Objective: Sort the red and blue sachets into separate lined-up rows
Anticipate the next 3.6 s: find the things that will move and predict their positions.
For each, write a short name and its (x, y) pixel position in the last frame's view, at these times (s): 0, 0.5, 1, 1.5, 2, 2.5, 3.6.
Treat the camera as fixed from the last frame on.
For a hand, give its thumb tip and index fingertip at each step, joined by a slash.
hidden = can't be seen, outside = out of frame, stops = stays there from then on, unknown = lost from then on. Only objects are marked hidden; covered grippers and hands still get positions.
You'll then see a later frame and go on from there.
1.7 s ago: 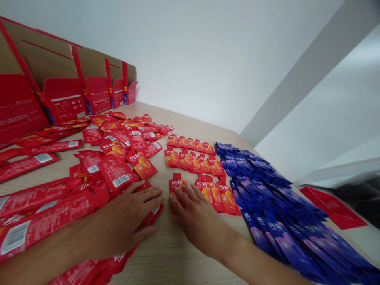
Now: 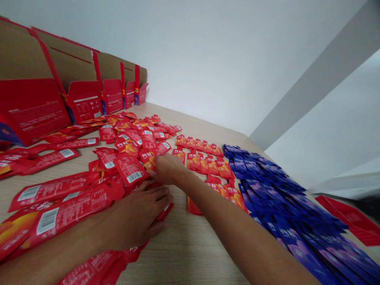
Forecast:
red sachet with orange fruit print: (149, 161) (162, 173) (177, 187) (173, 188) (178, 185) stops
left hand: (163, 223)/(175, 199) (165, 224)/(174, 203) (158, 215)/(166, 193) (156, 216)/(166, 189) (144, 177)/(151, 181) (142, 171)/(153, 175) (147, 175)/(152, 186)
right hand: (145, 170)/(156, 165) (155, 165)/(157, 167) (168, 205)/(167, 203) (182, 201)/(172, 198) (151, 221)/(144, 211) outside/(100, 278) (158, 211)/(154, 215)

